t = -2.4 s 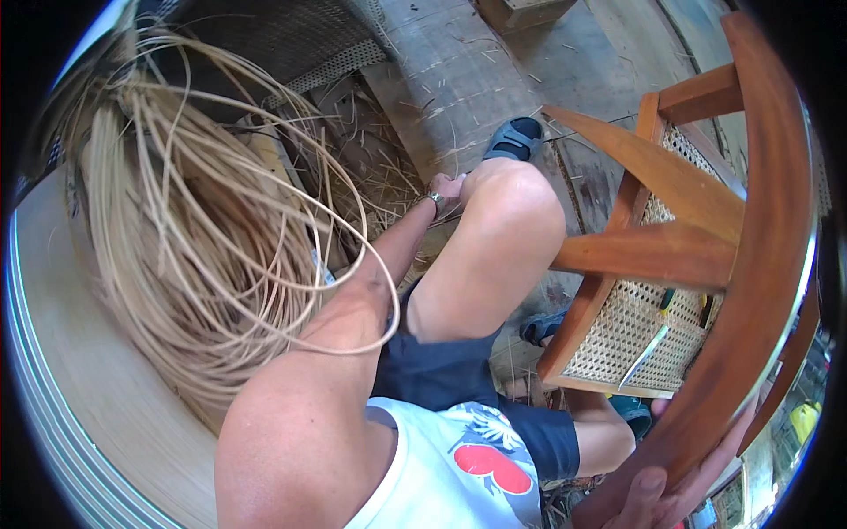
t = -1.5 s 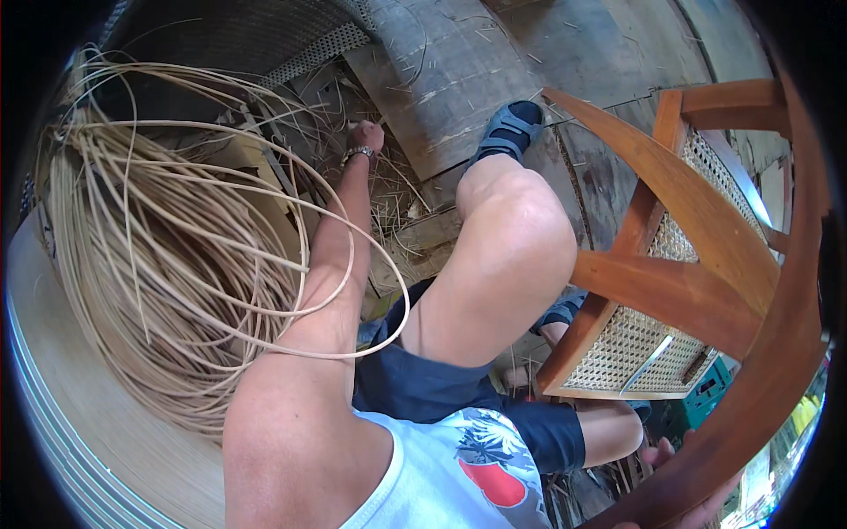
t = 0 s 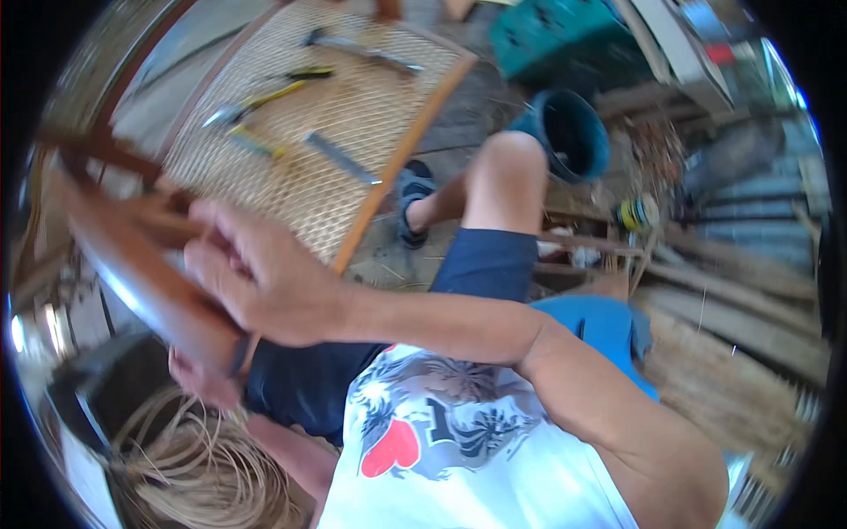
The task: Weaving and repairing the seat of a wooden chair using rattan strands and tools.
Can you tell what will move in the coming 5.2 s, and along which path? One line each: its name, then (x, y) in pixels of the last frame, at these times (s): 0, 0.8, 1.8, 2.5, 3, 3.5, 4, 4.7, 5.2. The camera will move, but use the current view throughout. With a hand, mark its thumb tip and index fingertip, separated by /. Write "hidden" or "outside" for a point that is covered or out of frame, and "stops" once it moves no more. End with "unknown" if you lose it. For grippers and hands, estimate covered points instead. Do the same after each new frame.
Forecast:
short rattan strand: hidden (523, 228) (480, 230) (449, 192) (501, 187) (479, 166) (451, 278) (438, 254) (422, 240)
left hand: (177, 356)/(175, 356) (453, 253)/(451, 256) (459, 250)/(452, 234) (432, 245)/(433, 246) (412, 272)/(403, 269) (420, 220)/(406, 193) (390, 293)/(384, 278) (321, 252)/(316, 253) (330, 247)/(321, 256)
right hand: (194, 258)/(199, 222) (592, 199)/(583, 194) (496, 227)/(496, 225) (450, 190)/(442, 187) (517, 140)/(516, 136) (508, 172)/(504, 166) (427, 289)/(424, 285) (381, 247)/(383, 248) (358, 235)/(364, 235)

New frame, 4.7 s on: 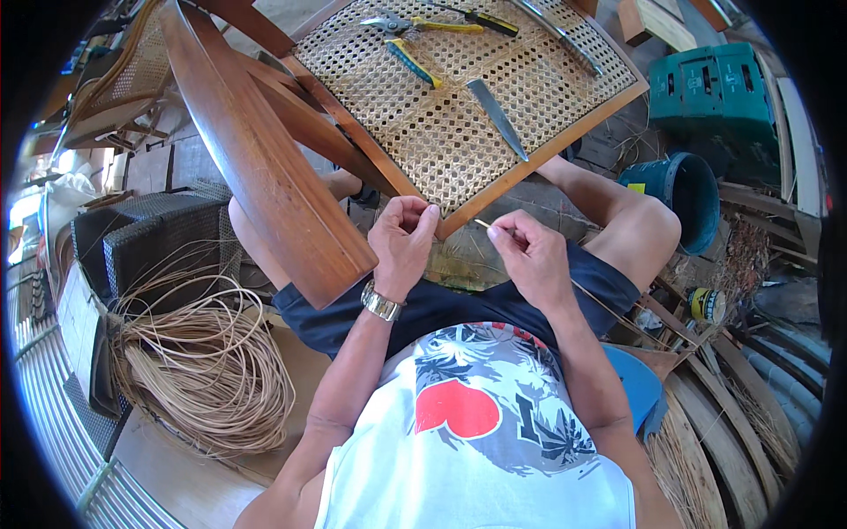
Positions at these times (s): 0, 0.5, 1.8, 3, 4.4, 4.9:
short rattan strand: (549, 267) (543, 247) (448, 288) (430, 286) (458, 285) (444, 298)
left hand: (436, 210)/(429, 209) (445, 209)/(431, 213) (373, 213)/(386, 209) (404, 196)/(401, 207) (409, 230)/(408, 226) (404, 227)/(414, 229)
right hand: (499, 234)/(500, 236) (484, 212)/(489, 214) (598, 196)/(601, 182) (685, 332)/(690, 337) (669, 209)/(683, 209) (683, 221)/(689, 214)

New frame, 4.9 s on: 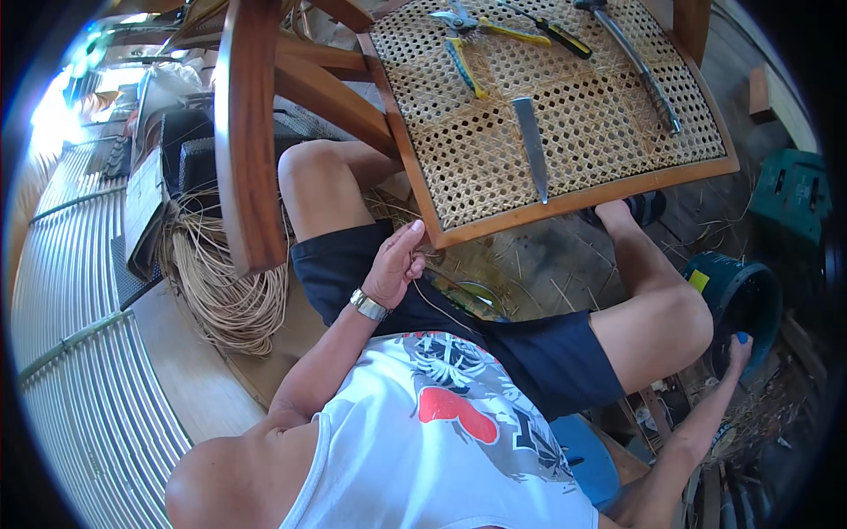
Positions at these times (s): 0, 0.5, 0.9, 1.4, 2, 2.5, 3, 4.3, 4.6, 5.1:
blue sponge: (742, 339) (739, 354) (797, 333) (419, 223) (416, 209) (668, 189) (721, 154) outside outside outside
left hand: (416, 223)/(431, 228) (401, 226)/(419, 235) (407, 219)/(425, 226) (403, 220)/(419, 222) (408, 222)/(425, 220) (453, 212)/(453, 212) (455, 217)/(450, 213) (462, 231)/(465, 207) (456, 240)/(453, 223) (377, 205)/(392, 213)
right hand: (734, 337)/(744, 332) (749, 341)/(752, 355) (802, 337)/(810, 325) (455, 231)/(449, 216) (466, 228)/(460, 213) (672, 203)/(695, 180) (726, 155)/(723, 130) outside outside (421, 273)/(444, 236)

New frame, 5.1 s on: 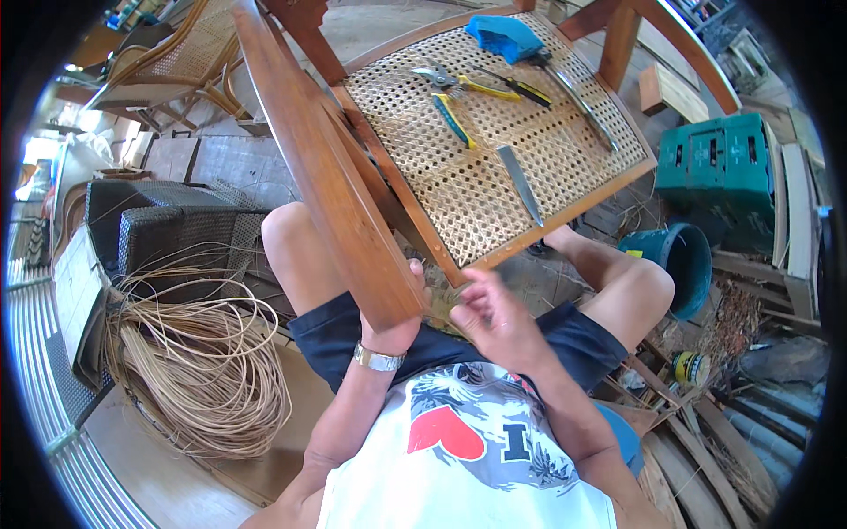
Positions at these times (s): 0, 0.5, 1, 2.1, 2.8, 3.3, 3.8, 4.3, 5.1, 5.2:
short rattan strand: (451, 332) (459, 326) (472, 307) (560, 271) (556, 254) (560, 258) hidden hidden (553, 272) (550, 273)
left hand: (388, 257)/(405, 263) (447, 307)/(448, 301) (452, 296)/(455, 290) (435, 273)/(431, 265) (434, 274)/(435, 267) (434, 274)/(435, 269) (433, 272)/(435, 268) (438, 271)/(444, 265) (451, 275)/(440, 263) (451, 275)/(440, 261)
right hand: (456, 310)/(466, 272) (478, 333)/(481, 328) (481, 312)/(484, 308) (478, 255)/(483, 257) (476, 256)/(482, 255) (479, 251)/(485, 254) (476, 256)/(482, 258) stops

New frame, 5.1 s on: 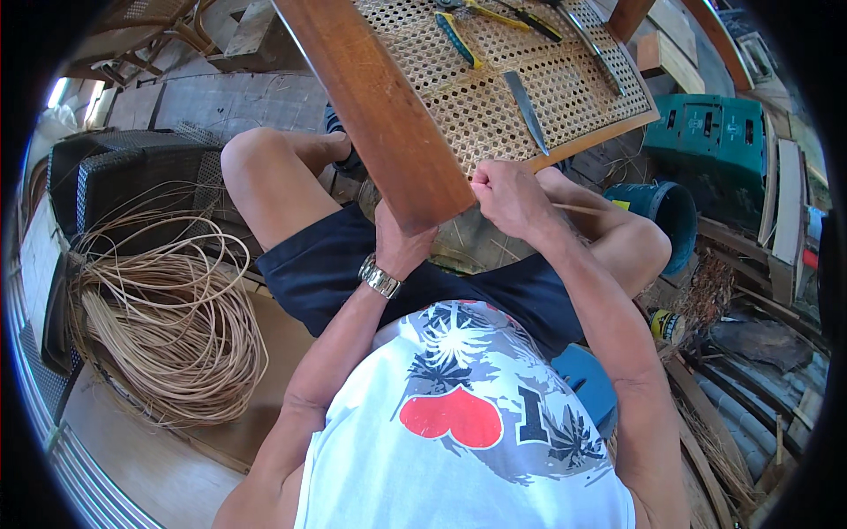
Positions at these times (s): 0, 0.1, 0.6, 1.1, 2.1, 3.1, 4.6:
short rattan strand: (556, 205) (552, 206) (545, 219) (538, 235) (535, 241) (536, 241) (543, 193)
left hand: (444, 202)/(432, 189) (445, 202)/(432, 187) (443, 198)/(440, 176) (447, 202)/(438, 177) (443, 193)/(442, 168) (439, 183)/(446, 165) (445, 184)/(436, 156)

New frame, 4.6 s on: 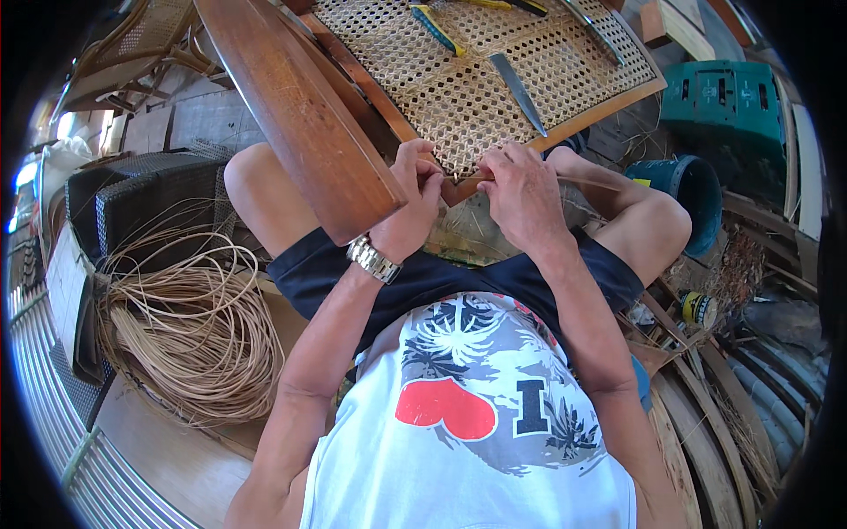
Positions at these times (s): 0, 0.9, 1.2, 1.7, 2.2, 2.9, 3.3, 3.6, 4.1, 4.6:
short rattan strand: (545, 177) (542, 194) (547, 192) (540, 189) (542, 190) (554, 192) (556, 171) (556, 167) (560, 169) (573, 192)
left hand: (442, 177)/(429, 150) (441, 175)/(432, 149) (442, 174)/(437, 154) (441, 176)/(439, 159) (452, 170)/(439, 165) (442, 168)/(441, 152) (446, 169)/(442, 149) (448, 166)/(440, 148) (449, 168)/(438, 153) (447, 173)/(434, 154)
right hand: (486, 181)/(488, 170) (466, 180)/(468, 176) (464, 179)/(467, 173) (461, 186)/(458, 163) (471, 187)/(480, 151) (475, 177)/(484, 170) (475, 171)/(481, 168) (476, 174)/(482, 168) (473, 169)/(480, 164) (474, 177)/(484, 169)

